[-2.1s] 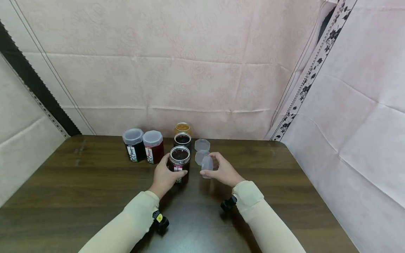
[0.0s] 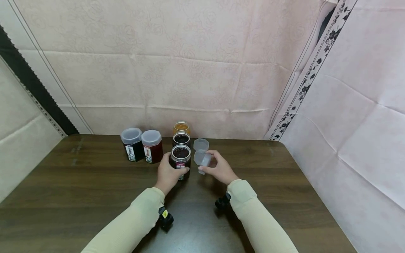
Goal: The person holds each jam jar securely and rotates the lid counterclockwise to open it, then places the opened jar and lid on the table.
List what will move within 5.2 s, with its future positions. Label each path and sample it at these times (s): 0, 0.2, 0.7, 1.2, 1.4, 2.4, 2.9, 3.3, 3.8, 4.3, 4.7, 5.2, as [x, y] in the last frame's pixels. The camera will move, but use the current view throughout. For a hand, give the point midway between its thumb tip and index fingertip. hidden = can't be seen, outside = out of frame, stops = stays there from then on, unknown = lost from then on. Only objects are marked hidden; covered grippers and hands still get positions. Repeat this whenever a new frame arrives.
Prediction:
clear plastic lid: [205, 163] [205, 163] [205, 164] [205, 166] [204, 166] [204, 168] stops
right hand: [201, 160] [202, 160] [204, 161] [204, 163] [203, 164] [205, 166] [205, 167] [205, 168] [205, 169] stops

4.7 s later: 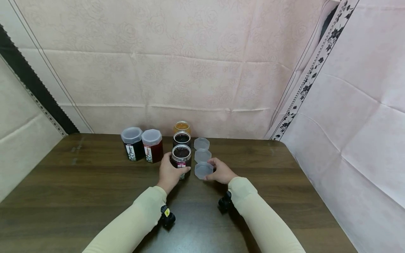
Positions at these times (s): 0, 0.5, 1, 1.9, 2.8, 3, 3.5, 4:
left hand: [180, 159] [179, 160] [176, 161] [174, 165] [161, 166] [157, 165] [149, 161] [138, 158]

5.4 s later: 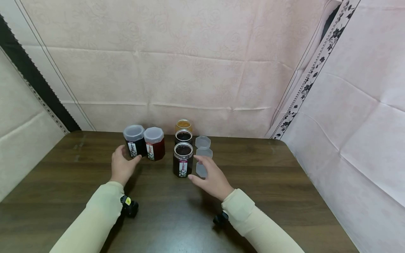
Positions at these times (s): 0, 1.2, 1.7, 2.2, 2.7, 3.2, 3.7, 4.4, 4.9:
dark jam jar with white label: [136, 145] [136, 145] [136, 145] [136, 144] [136, 144] [136, 144] [136, 144] [132, 145] [127, 146]
clear plastic lid: [134, 132] [134, 132] [134, 132] [133, 131] [134, 131] [134, 132] [133, 132] [129, 133] [124, 133]
left hand: [130, 151] [129, 145] [129, 144] [130, 143] [132, 142] [133, 141] [134, 141] [130, 140] [126, 141]
right hand: [190, 166] [180, 165] [177, 160] [173, 156] [169, 151] stops

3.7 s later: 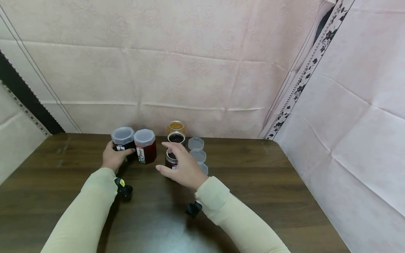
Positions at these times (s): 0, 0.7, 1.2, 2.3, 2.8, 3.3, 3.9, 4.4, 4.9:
dark jam jar with white label: [125, 148] [121, 148] [116, 149] [112, 152] [115, 153] [122, 155] [128, 158] [133, 162] [139, 165]
clear plastic lid: [122, 134] [118, 136] [112, 136] [108, 139] [111, 140] [118, 141] [124, 144] [130, 148] [137, 150]
left hand: [123, 144] [119, 142] [114, 143] [110, 146] [113, 148] [119, 149] [126, 153] [131, 157] [137, 159]

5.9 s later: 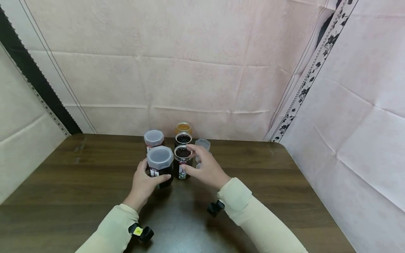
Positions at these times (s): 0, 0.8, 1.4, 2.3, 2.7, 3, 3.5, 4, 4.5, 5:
dark jam jar with white label: [161, 171] [172, 177] [178, 180] [181, 181] [181, 181] [182, 181] [183, 182] [185, 187] stops
clear plastic lid: [160, 157] [173, 163] [180, 166] [183, 167] [183, 167] [184, 167] [185, 169] [189, 172] stops
left hand: [160, 165] [172, 170] [178, 173] [183, 174] [183, 174] [183, 173] [185, 175] [190, 179] stops
right hand: [183, 156] [180, 159] [174, 165] [174, 168] [174, 166] [174, 167] [176, 169] [180, 173] stops

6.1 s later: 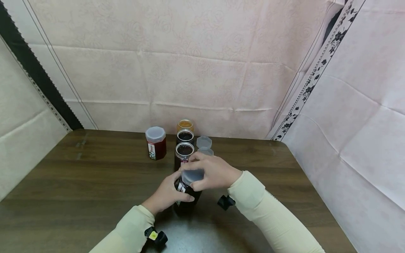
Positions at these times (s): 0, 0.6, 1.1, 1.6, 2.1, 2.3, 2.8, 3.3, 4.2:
dark jam jar with white label: [188, 192] [186, 192] [185, 184] [184, 182] [185, 181] [184, 181] [183, 181] [182, 180] [179, 178]
clear plastic lid: [193, 176] [208, 159] [207, 161] [207, 158] [210, 158] [210, 158] [212, 160] [213, 162] [213, 166]
left hand: [191, 182] [189, 186] [186, 179] [185, 177] [184, 176] [183, 176] [181, 176] [179, 175] [176, 174]
right hand: [185, 177] [198, 161] [197, 161] [200, 158] [204, 155] [205, 155] [208, 156] [209, 158] [210, 161]

